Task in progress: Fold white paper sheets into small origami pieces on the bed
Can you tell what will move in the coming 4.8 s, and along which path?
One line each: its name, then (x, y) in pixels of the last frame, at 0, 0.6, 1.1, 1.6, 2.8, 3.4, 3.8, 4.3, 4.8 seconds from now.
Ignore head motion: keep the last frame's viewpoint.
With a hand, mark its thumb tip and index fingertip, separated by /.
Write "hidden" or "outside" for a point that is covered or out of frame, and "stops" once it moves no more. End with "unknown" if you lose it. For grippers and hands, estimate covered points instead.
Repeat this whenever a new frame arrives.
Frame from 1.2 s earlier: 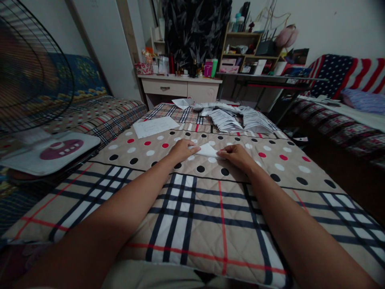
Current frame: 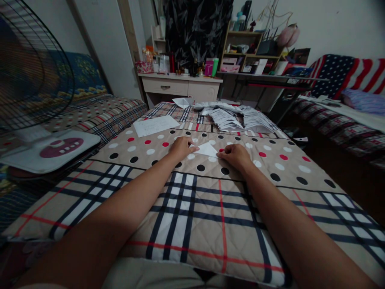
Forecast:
folded white origami paper: (207, 150) (206, 150) (208, 134) (198, 134) (219, 133) (221, 131) (205, 144) (202, 146) (201, 151)
left hand: (198, 149)/(193, 148) (193, 147)/(191, 146) (198, 136)/(194, 136) (211, 146)/(207, 150) (204, 137)/(207, 147) (188, 133)/(189, 134) (208, 147)/(206, 141) (198, 134)/(195, 140) (201, 134)/(198, 144)
right hand: (218, 154)/(223, 157) (216, 155)/(221, 154) (217, 141)/(225, 145) (209, 143)/(217, 147) (225, 134)/(224, 149) (235, 138)/(235, 145) (219, 143)/(220, 151) (219, 138)/(215, 146) (207, 148)/(207, 152)

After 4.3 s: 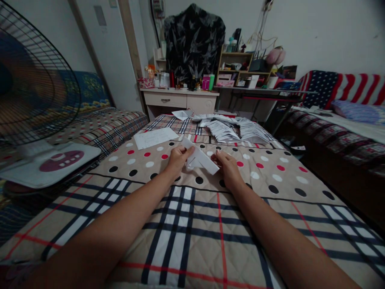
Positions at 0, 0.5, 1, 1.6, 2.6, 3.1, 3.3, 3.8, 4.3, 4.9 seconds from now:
folded white origami paper: (200, 158) (199, 163) (198, 165) (197, 166) (214, 160) (208, 161) (211, 161) (213, 163) (209, 162) (205, 162)
left hand: (196, 147)/(193, 152) (198, 147)/(196, 156) (197, 147)/(196, 156) (198, 147)/(197, 155) (200, 161)/(214, 153) (200, 166)/(205, 164) (203, 167)/(205, 167) (199, 167)/(206, 168) (207, 163)/(206, 164) (206, 162)/(207, 153)
right hand: (216, 151)/(213, 159) (205, 161)/(204, 164) (203, 165)/(201, 164) (202, 163)/(203, 170) (214, 159)/(217, 163) (211, 160)/(215, 165) (212, 164)/(214, 159) (218, 163)/(215, 159) (216, 157)/(213, 152) (213, 155)/(212, 155)

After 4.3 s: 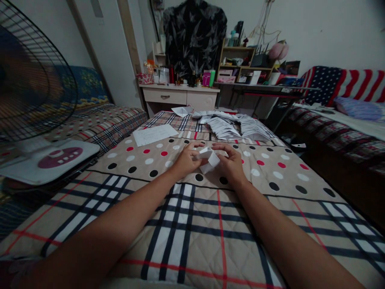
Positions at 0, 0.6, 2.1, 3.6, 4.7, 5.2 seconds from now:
folded white origami paper: (209, 159) (205, 159) (204, 160) (202, 163) (203, 152) (208, 158)
left hand: (207, 160)/(206, 161) (206, 159)/(207, 150) (205, 153)/(200, 158) (204, 151)/(205, 154) (198, 145)/(199, 146) (207, 152)/(210, 154)
right hand: (216, 154)/(213, 149) (213, 152)/(212, 152) (210, 155)/(210, 154) (205, 155)/(207, 159) (216, 149)/(212, 145) (205, 162)/(204, 147)

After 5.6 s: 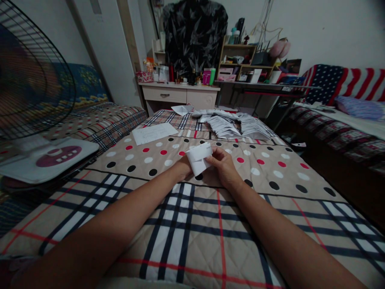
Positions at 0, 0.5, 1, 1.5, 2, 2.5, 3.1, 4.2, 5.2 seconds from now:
folded white origami paper: (200, 158) (209, 157) (206, 159) (204, 161) (207, 164) (207, 166) (209, 163) (204, 161) (203, 163)
right hand: (205, 157)/(208, 154) (213, 153)/(218, 156) (210, 152)/(215, 159) (207, 155)/(215, 162) (212, 151)/(211, 159) (211, 151)/(213, 160) (214, 149)/(216, 159) (209, 160)/(211, 156) (209, 163)/(208, 161)

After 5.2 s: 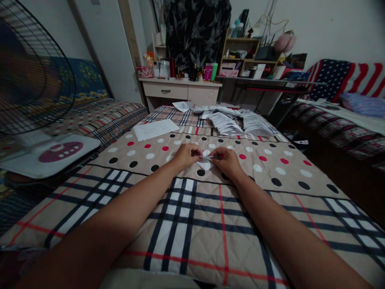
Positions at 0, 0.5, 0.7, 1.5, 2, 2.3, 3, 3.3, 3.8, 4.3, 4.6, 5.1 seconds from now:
folded white origami paper: (205, 160) (204, 163) (203, 161) (203, 163) (202, 164) (202, 164) (201, 159) (202, 160) (207, 151) (210, 151) stops
left hand: (201, 160)/(202, 157) (198, 159)/(200, 157) (197, 159)/(199, 158) (194, 162)/(197, 164) (193, 161)/(199, 164) (194, 162)/(201, 162) (201, 166)/(198, 156) (201, 165)/(193, 160) (204, 155)/(194, 152) (207, 157)/(199, 152) (204, 156)/(204, 150) (202, 150)/(203, 152)
right hand: (211, 160)/(210, 157) (210, 162)/(209, 158) (211, 162)/(208, 161) (213, 165)/(208, 165) (214, 165)/(208, 170) (215, 167)/(207, 170) (211, 169)/(208, 171) (211, 169)/(208, 170) (209, 157)/(213, 152) (212, 156)/(215, 156) stops

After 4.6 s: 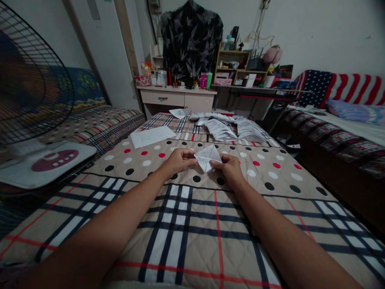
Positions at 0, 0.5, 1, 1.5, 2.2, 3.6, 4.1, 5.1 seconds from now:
folded white origami paper: (208, 157) (207, 157) (206, 157) (206, 151) (202, 156) (202, 168) stops
left hand: (200, 163)/(199, 156) (197, 157)/(199, 159) (198, 153)/(198, 157) (208, 161)/(204, 164) (203, 166)/(198, 167) (199, 165)/(199, 162) (194, 165)/(199, 168) (194, 165)/(199, 168)
right hand: (210, 161)/(212, 161) (209, 161)/(211, 160) (208, 161)/(211, 162) (209, 155)/(213, 159) (207, 157)/(209, 158) (207, 165)/(206, 163) (213, 169)/(203, 171) (213, 169)/(202, 169)

